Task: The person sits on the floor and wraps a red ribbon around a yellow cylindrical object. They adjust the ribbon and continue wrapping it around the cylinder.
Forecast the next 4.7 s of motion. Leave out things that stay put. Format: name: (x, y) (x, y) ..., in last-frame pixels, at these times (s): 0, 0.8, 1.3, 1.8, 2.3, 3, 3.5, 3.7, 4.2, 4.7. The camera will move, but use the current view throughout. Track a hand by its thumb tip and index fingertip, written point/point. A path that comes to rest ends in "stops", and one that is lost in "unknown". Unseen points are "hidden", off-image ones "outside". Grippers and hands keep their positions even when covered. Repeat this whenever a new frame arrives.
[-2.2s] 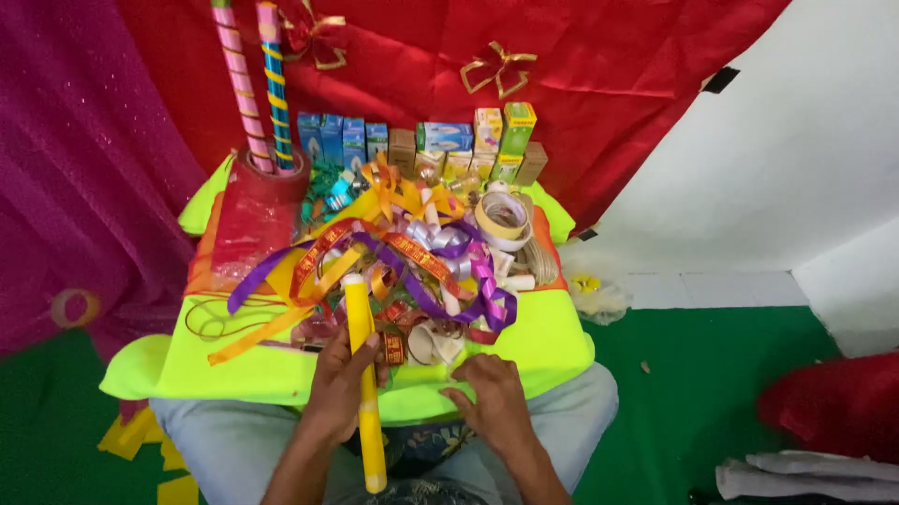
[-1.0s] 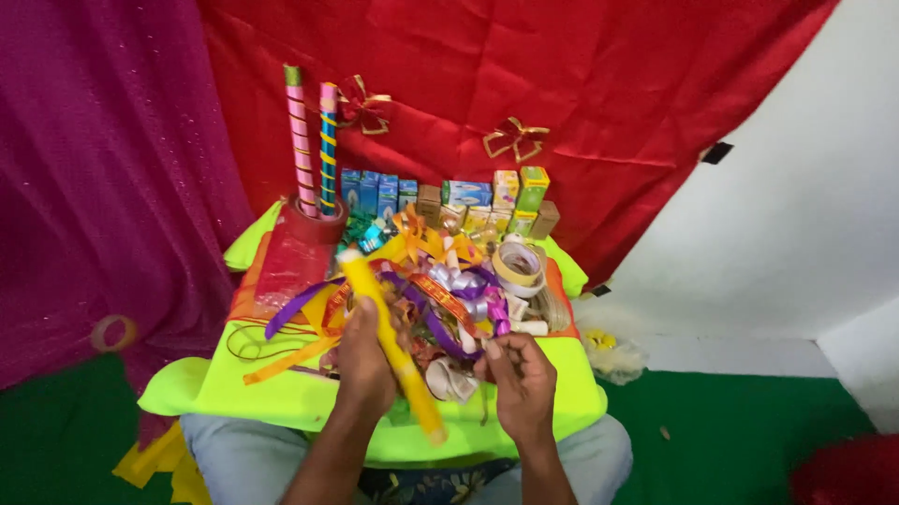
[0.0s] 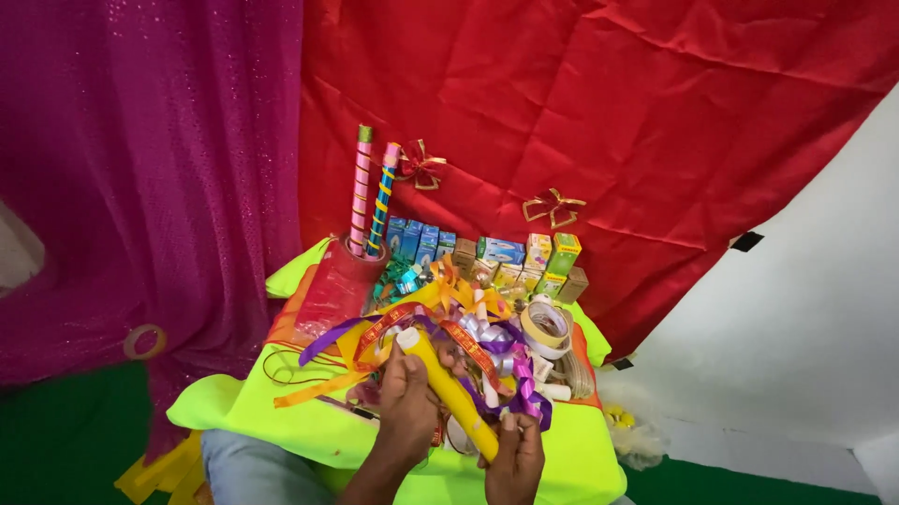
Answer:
yellow paper-covered tube: (449, 393) (445, 402) (453, 438) (454, 445) (456, 441) (458, 446) stops
small piece of tape: (504, 412) (480, 427) (500, 388) (500, 387) (497, 384) (496, 391) (494, 391) (496, 390) (497, 391) (497, 401)
left hand: (413, 355)/(400, 330) (428, 367)/(422, 342) (475, 397)/(481, 371) (477, 405)/(487, 385) (473, 408)/(481, 384) (475, 412)/(480, 388) (476, 410)/(482, 388) (466, 405)/(471, 383) (474, 414)/(480, 393) (475, 417)/(473, 391)
right hand: (510, 418)/(498, 427) (483, 431)/(475, 433) (511, 396)/(504, 390) (507, 402)/(498, 398) (501, 401)/(498, 379) (503, 404)/(494, 401) (493, 403)/(487, 398) (502, 401)/(494, 394) (496, 408)/(489, 400) (509, 412)/(486, 400)

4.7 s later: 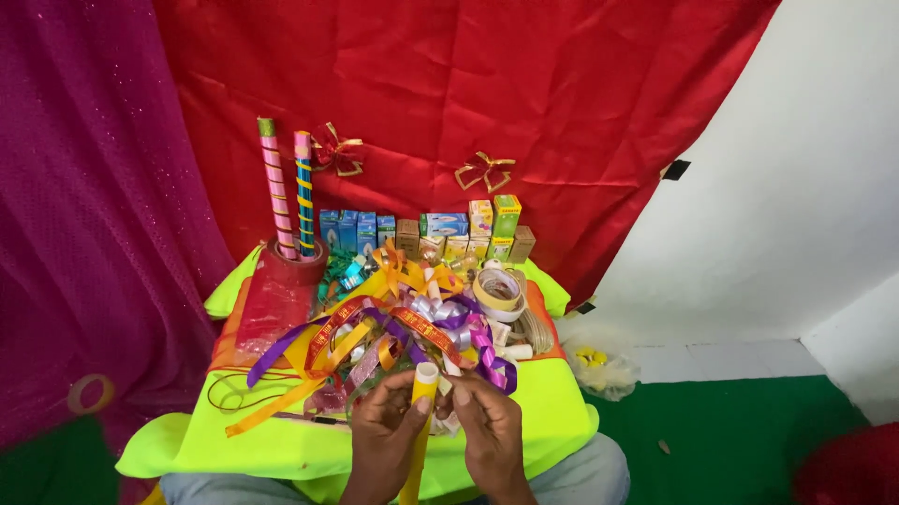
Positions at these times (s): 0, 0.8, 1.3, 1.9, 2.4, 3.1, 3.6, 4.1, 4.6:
yellow paper-covered tube: (417, 435) (419, 412) (418, 424) (419, 433) (417, 441) (403, 461) (366, 408) (366, 405) (366, 400)
left hand: (429, 402)/(425, 376) (402, 380)/(391, 360) (385, 371)/(385, 356) (384, 370)/(380, 354) (388, 376)/(415, 374) (361, 407)/(382, 397) (343, 390)/(349, 374) (349, 388)/(337, 368) (368, 403)/(357, 387)
right hand: (456, 392)/(434, 383) (417, 443)/(423, 404) (420, 450)/(408, 435) (421, 447)/(408, 451) (423, 461)/(405, 453) (411, 474)/(394, 471) (456, 421)/(428, 410) (433, 450)/(430, 427) (444, 436)/(425, 430)

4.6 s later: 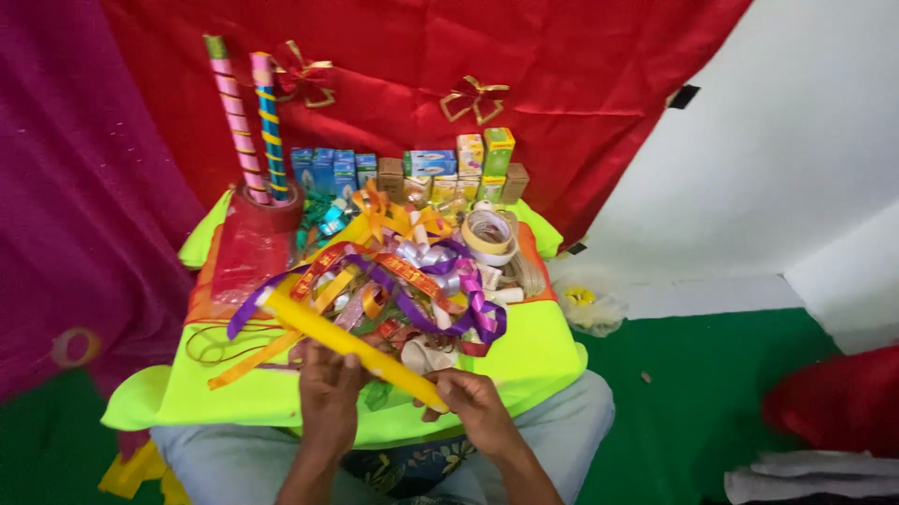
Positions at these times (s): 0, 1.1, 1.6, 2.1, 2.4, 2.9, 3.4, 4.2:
yellow paper-covered tube: (354, 349) (332, 349) (377, 319) (343, 315) (308, 312) (299, 313) (327, 311) (308, 320)
shiny pink ribbon: (473, 286) (485, 245) (449, 250) (377, 280) (378, 266) (376, 301) (372, 321) (360, 339)
left hand: (356, 353)/(344, 337) (322, 343)/(330, 337) (374, 297)/(384, 301) (367, 296)/(348, 286) (314, 287)/(311, 279) (324, 288)/(318, 293) (372, 303)/(361, 302) (354, 304)/(338, 310)
right hand: (436, 382)/(417, 376) (494, 272)/(493, 261) (445, 264)/(448, 238) (443, 291)/(437, 297) (478, 275)/(477, 286) (470, 283)/(470, 277) (382, 338)/(394, 292) (393, 343)/(383, 337)

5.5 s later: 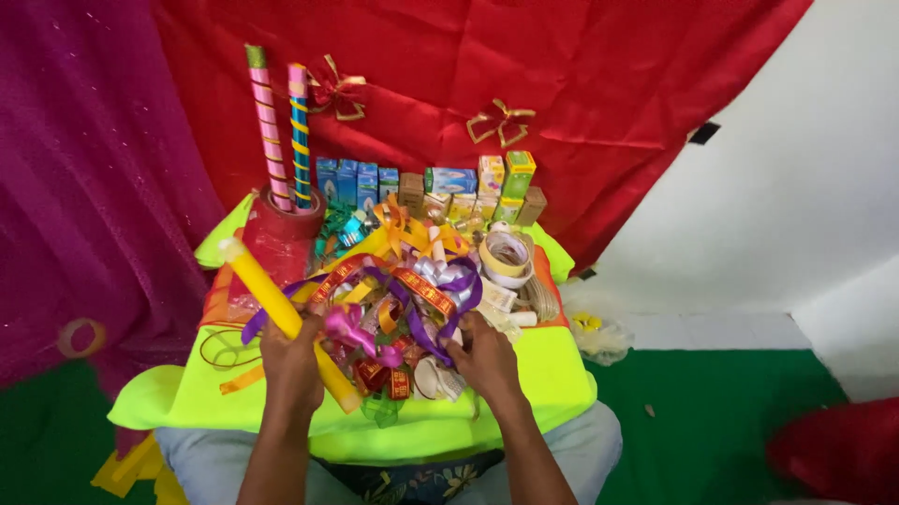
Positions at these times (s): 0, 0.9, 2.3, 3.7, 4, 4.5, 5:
yellow paper-covered tube: (291, 324) (347, 261) (372, 320) (346, 342) (346, 342) (346, 363) (346, 385)
white paper tube: (445, 288) (422, 259) (406, 327) (480, 314) (480, 314) (487, 321) (487, 321)
left hand: (321, 314)/(306, 307) (365, 240)/(366, 236) (391, 296)/(394, 304) (322, 316)/(363, 304) (329, 324)/(355, 311) (336, 343)/(348, 336) (298, 344)/(338, 353)
right hand: (445, 341)/(458, 326) (447, 330)/(461, 295) (431, 377)/(422, 357) (494, 353)/(503, 341) (499, 357)/(506, 344) (387, 427)/(386, 400) (372, 449)/(377, 437)

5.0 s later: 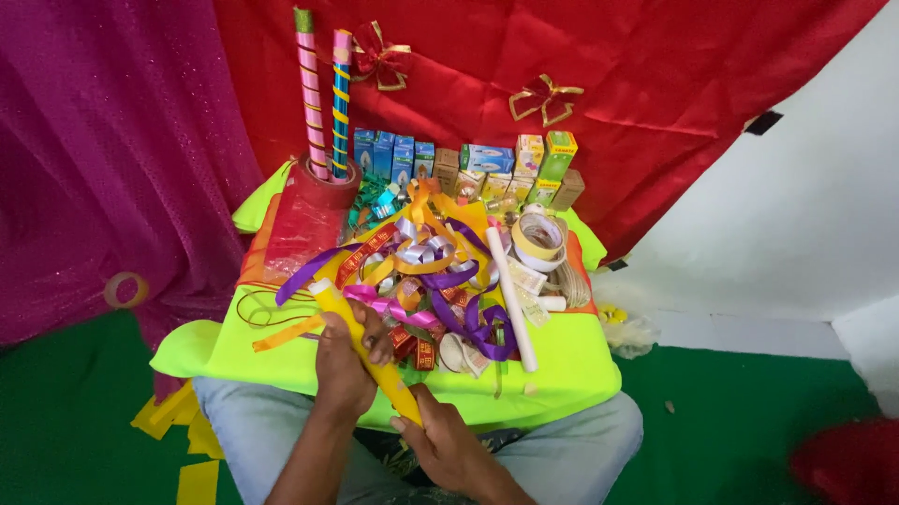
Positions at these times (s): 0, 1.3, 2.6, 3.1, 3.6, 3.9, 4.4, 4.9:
yellow paper-covered tube: (371, 353) (422, 343) (495, 323) (469, 259) (479, 282) (421, 303) (440, 188) (425, 223)
red ribbon with gold lettering: (372, 245) (365, 250) (411, 162) (419, 139) (396, 147) (388, 166) (345, 160) (332, 163)
shiny pink ribbon: (389, 306) (389, 306) (389, 306) (439, 351) (444, 360) (418, 343) (406, 250) (401, 235)
left hand: (327, 310)/(364, 322) (353, 279)/(386, 296) (413, 20)/(411, 27) outside outside outside outside outside
right hand: (393, 417)/(397, 407) (429, 397)/(425, 386) (474, 378)/(467, 382) (430, 308)/(431, 295) (435, 333)/(439, 318) (405, 362)/(432, 335) (395, 250)/(410, 237) (389, 291)/(392, 282)

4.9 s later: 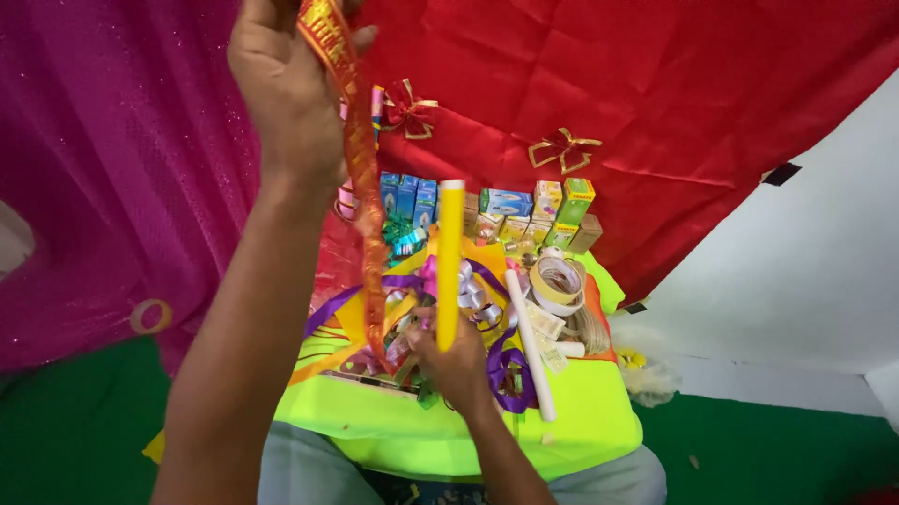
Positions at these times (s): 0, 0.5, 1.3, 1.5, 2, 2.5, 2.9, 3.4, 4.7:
yellow paper-covered tube: (449, 264) (456, 199) (558, 247) (550, 266) (577, 294) (483, 276) (540, 232) (617, 255) (549, 306)
red ribbon with gold lettering: (369, 210) (348, 225) (445, 307) (452, 320) (446, 320) (429, 322) (423, 326) (440, 336) (406, 316)
left hand: (336, 10)/outside (189, 96)/(214, 81) (372, 229)/(382, 219) (388, 219)/(393, 207) (379, 238)/(400, 224) (376, 278)/(397, 266) (309, 272)/(337, 241) (390, 290)/(386, 249) (459, 357)/(462, 353)
right hand: (413, 329)/(415, 320) (415, 273)/(420, 265) (507, 310)/(520, 318) (519, 321)/(533, 322) (523, 348)/(532, 348) (453, 334)/(462, 324) (476, 300)/(497, 305) (540, 295)/(564, 296) (479, 352)/(499, 358)

